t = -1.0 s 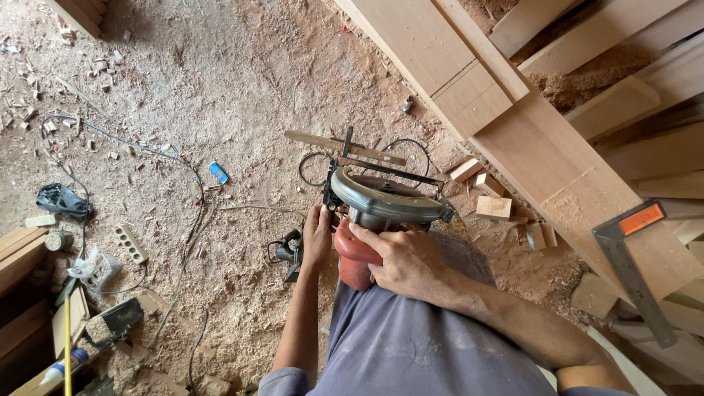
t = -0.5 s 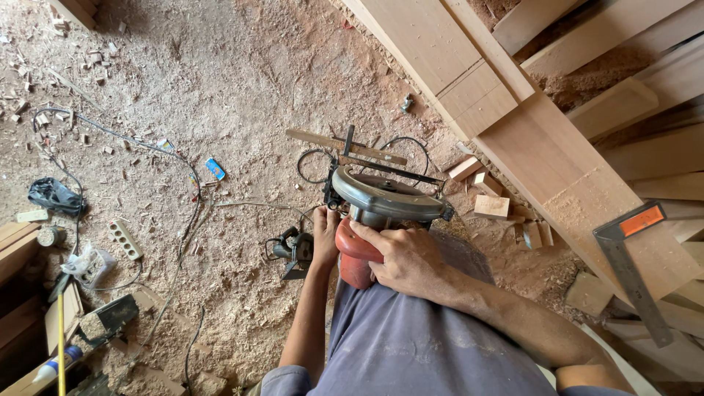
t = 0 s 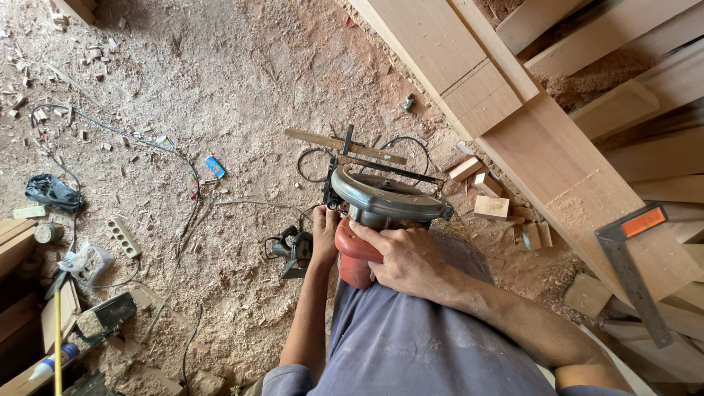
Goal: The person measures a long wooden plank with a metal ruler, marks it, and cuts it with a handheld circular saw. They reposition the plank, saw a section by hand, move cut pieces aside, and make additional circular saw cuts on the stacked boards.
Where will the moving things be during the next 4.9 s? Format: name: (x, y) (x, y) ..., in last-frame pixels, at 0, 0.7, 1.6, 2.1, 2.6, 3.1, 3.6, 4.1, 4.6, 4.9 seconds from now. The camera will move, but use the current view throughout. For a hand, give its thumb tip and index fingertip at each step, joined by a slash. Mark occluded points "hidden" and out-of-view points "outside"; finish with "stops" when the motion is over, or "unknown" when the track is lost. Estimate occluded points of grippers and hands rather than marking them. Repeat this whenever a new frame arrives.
circular saw with red handle and edge guide: (380, 209) (380, 210) (380, 210) (377, 209) (366, 202) (361, 191) (378, 173) (507, 175) (453, 191) (440, 197)
left hand: (331, 208)/(335, 209) (330, 206)/(335, 209) (334, 208)/(330, 205) (342, 197)/(327, 203) (331, 193)/(318, 206) (327, 177)/(314, 183) (320, 137)/(302, 148) (397, 135)/(377, 117) (400, 146)/(370, 130) (386, 147)/(357, 138)
right hand: (372, 262)/(352, 223) (371, 264)/(351, 225) (372, 265)/(353, 224) (366, 263)/(347, 222) (354, 255)/(335, 217) (343, 245)/(325, 206) (357, 237)/(351, 191) (456, 225)/(478, 172) (435, 238)/(440, 189) (417, 235)/(420, 203)

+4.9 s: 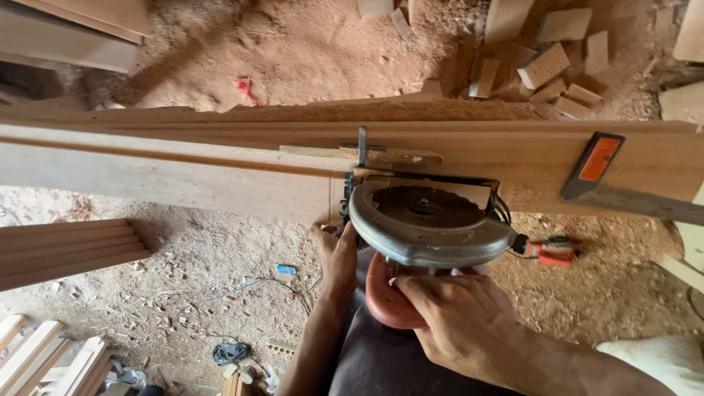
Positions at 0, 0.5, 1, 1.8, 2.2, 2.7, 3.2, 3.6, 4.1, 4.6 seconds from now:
circular saw with red handle and edge guide: (424, 231) (410, 248) (400, 245) (387, 247) (378, 248) (370, 244) (357, 242) (352, 237) (466, 217) (522, 156)
left hand: (357, 216)/(336, 217) (345, 230)/(327, 227) (335, 230)/(323, 225) (327, 233)/(316, 231) (319, 233)/(308, 231) (314, 229)/(303, 227) (301, 226)/(298, 222) (296, 226)/(284, 223) (433, 248)/(419, 171) (510, 163)/(576, 126)
right hand: (416, 317)/(400, 286) (406, 340)/(386, 297) (395, 332)/(378, 293) (381, 335)/(365, 296) (370, 329)/(360, 299) (360, 328)/(347, 290) (344, 323)/(328, 284) (337, 320)/(322, 282) (447, 307)/(427, 277) (525, 218)/(492, 183)

